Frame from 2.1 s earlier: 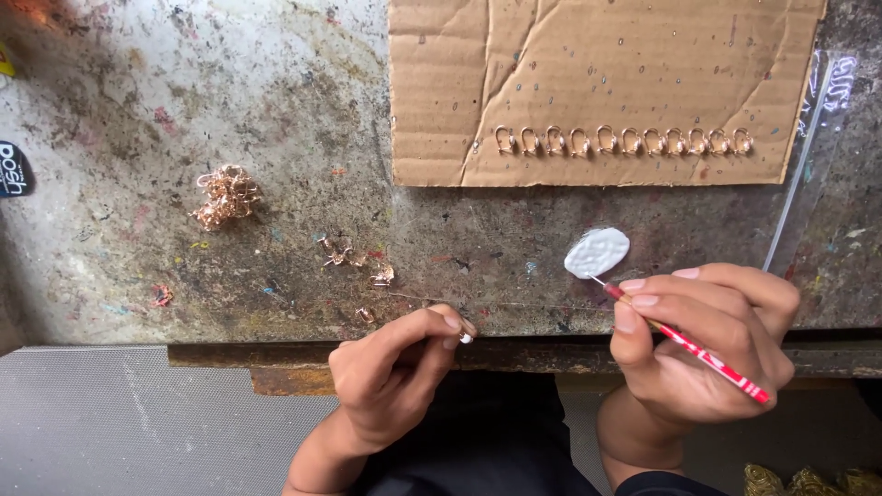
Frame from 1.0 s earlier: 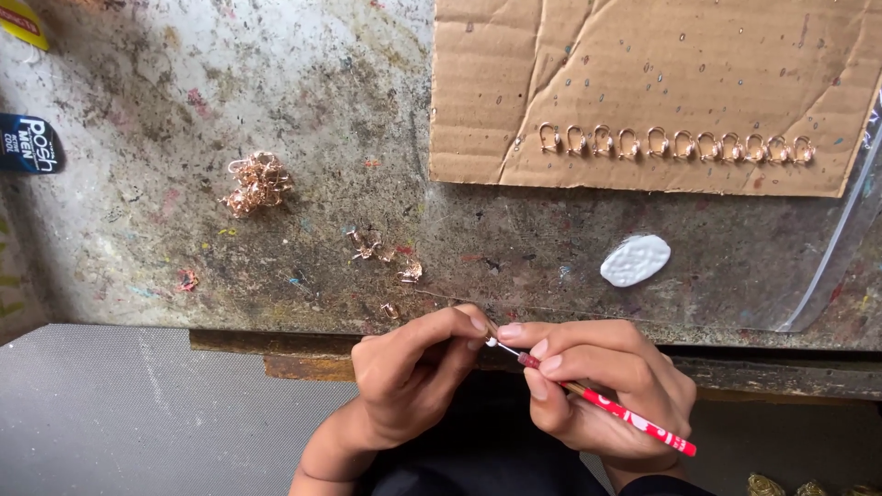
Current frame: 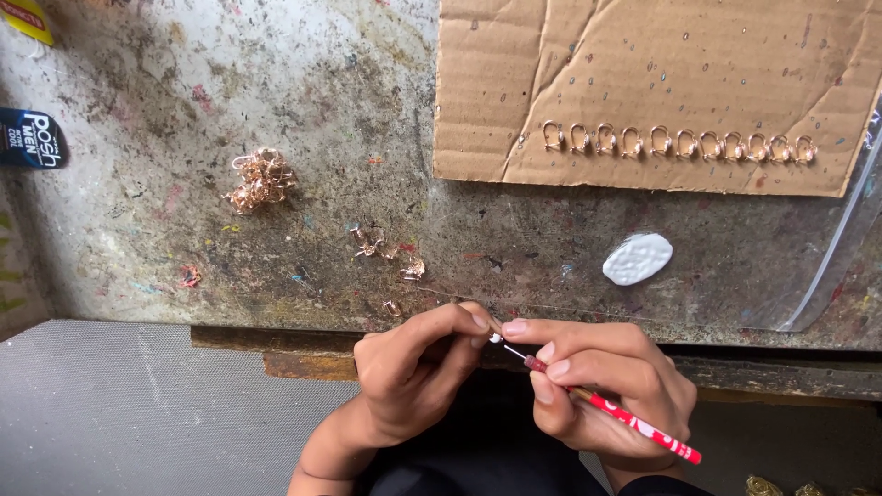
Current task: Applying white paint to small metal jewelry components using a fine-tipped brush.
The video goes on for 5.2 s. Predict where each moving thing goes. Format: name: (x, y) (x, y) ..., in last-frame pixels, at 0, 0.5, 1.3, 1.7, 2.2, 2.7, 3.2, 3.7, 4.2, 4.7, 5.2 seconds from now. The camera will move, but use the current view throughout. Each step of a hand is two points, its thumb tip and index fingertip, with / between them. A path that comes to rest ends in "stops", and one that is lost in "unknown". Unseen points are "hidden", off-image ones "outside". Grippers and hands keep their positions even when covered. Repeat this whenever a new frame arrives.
red fine-tipped brush: (602, 404) (590, 405) (592, 405) (592, 406) (596, 406) (593, 405) (592, 405) (593, 406) (592, 407) (623, 438) (710, 428)
small rose-gold earring piece: (495, 336) (494, 335) (491, 338) (491, 338) (491, 339) (490, 339) (491, 338) (491, 339) (491, 340) (493, 349) (495, 359)
left hand: (478, 329)/(476, 323) (476, 330)/(474, 323) (472, 333)/(473, 326) (473, 332)/(471, 327) (475, 334)/(472, 328) (473, 334)/(474, 328) (473, 334)/(474, 326) (474, 335)/(472, 327) (474, 335)/(472, 326) (477, 344)/(481, 335) (479, 351)/(482, 347)
right hand: (540, 368)/(560, 370) (529, 367)/(544, 370) (528, 369)/(547, 372) (531, 372)/(547, 372) (532, 368)/(550, 369) (531, 368)/(551, 371) (530, 368)/(550, 369) (528, 369)/(548, 372) (529, 371)/(549, 373) (570, 410)/(591, 404) outside/(710, 403)

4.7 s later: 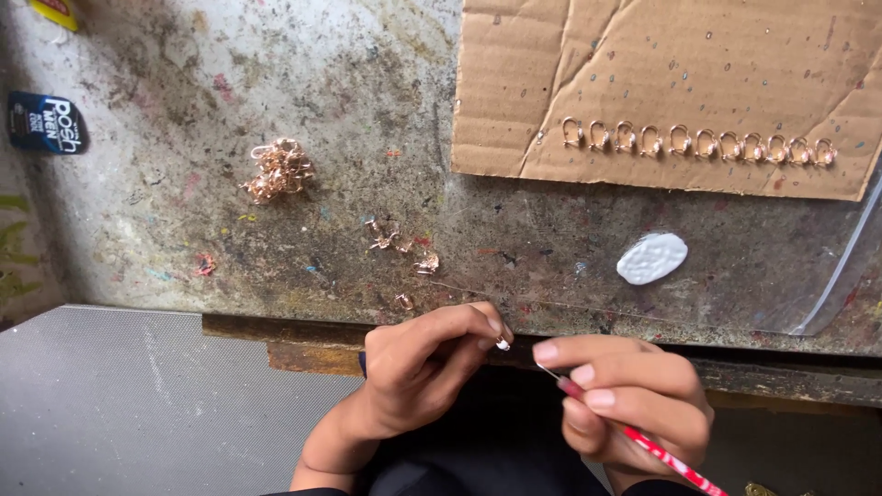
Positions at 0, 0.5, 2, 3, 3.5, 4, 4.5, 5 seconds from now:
red fine-tipped brush: (634, 434) (720, 428) hidden (829, 364) (835, 366) (848, 374) (833, 386) (822, 379)
small rose-gold earring piece: (503, 343) (505, 350) (512, 385) (536, 129) stops
left hand: (487, 337)/(492, 329) (490, 344)/(493, 341) (511, 368)/(518, 386) (542, 110)/(540, 109) (547, 110)/(541, 114) (542, 115)/(540, 109) (427, 287)/(436, 264) (425, 269)/(425, 262)
right hand: (580, 405)/(601, 400) outside/(721, 403) unknown

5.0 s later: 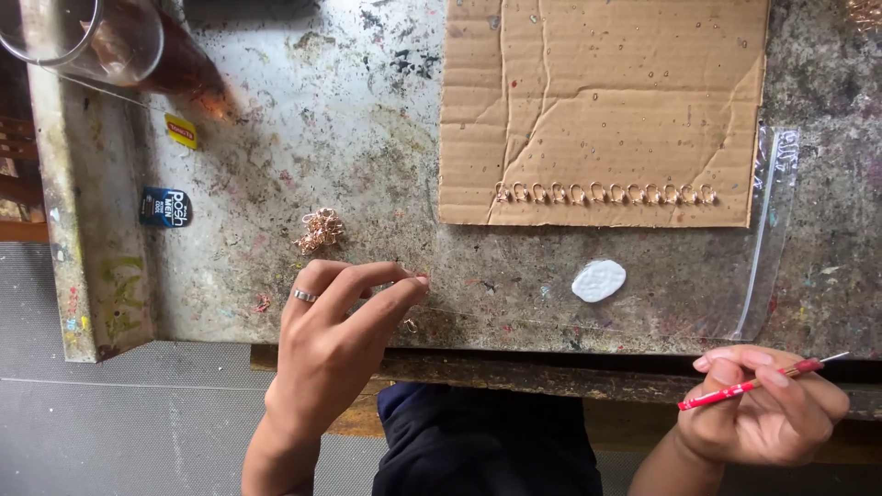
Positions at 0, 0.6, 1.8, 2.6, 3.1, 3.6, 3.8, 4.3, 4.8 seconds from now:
red fine-tipped brush: (762, 382) (760, 383) (720, 394) (669, 337) (661, 334) (658, 333) (656, 335) (655, 335) (672, 346)
small rose-gold earring piece: hidden (420, 283) hidden (499, 372) (501, 360) (498, 361) (498, 360) (498, 357) (498, 352)
left hand: (417, 292)/(417, 287) (421, 290)/(412, 288) (474, 372)/(491, 374) (494, 367)/(497, 364) (494, 356)/(493, 354) (494, 355)/(490, 350) (495, 355)/(488, 352) (491, 351)/(489, 350) (491, 345)/(487, 341)
right hand: (739, 358)/(765, 380) (737, 359)/(761, 380) (691, 368)/(704, 367) (642, 309)/(655, 318) (638, 311)/(651, 317) (638, 314)/(648, 320) (636, 313)/(646, 319) (636, 314)/(644, 319) (650, 330)/(663, 336)

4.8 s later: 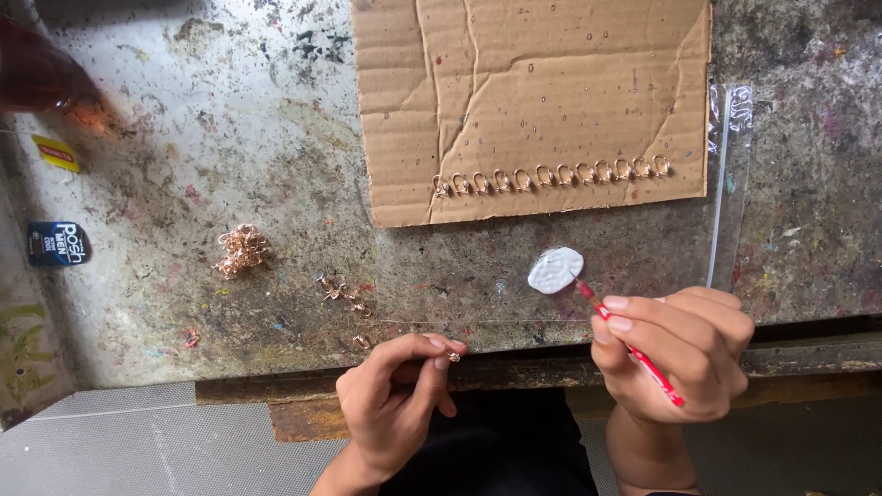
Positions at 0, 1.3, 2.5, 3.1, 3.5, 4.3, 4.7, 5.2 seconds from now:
red fine-tipped brush: (627, 338) (523, 399) (601, 338) (602, 348) (551, 401) (527, 394) stops
right hand: (603, 323)/(618, 328) (476, 370)/(489, 374) (562, 304)/(578, 314) (568, 313)/(584, 324) (505, 378)/(513, 382) (480, 366)/(492, 369) stops

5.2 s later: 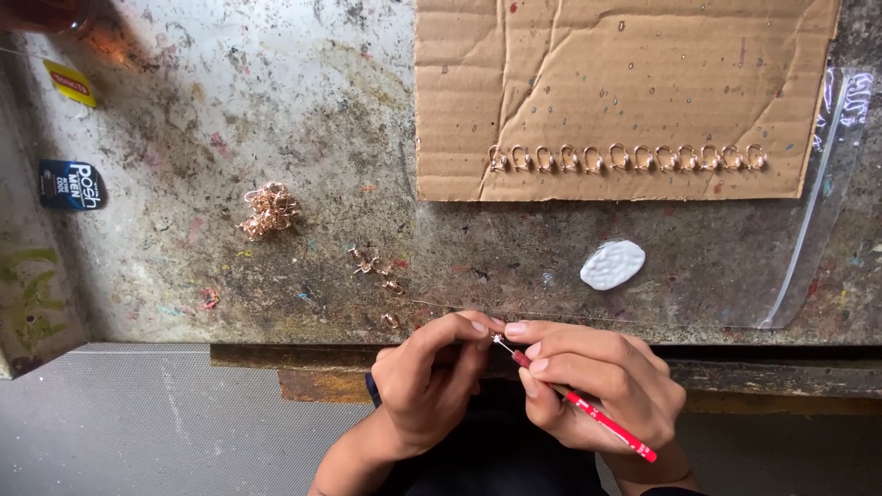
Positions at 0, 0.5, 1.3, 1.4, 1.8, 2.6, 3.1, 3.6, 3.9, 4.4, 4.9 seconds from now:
red fine-tipped brush: (577, 401) (581, 400) (575, 405) (573, 404) (579, 405) (577, 407) (579, 407) (697, 366) (696, 358) (688, 357) (590, 407)
right hand: (528, 363)/(537, 369) (528, 366)/(538, 366) (526, 366)/(535, 371) (525, 368)/(534, 371) (528, 366)/(540, 375) (528, 367)/(540, 376) (530, 368)/(541, 377) (652, 314)/(671, 328) (658, 304)/(668, 322) (647, 309)/(658, 324) (539, 371)/(547, 377)

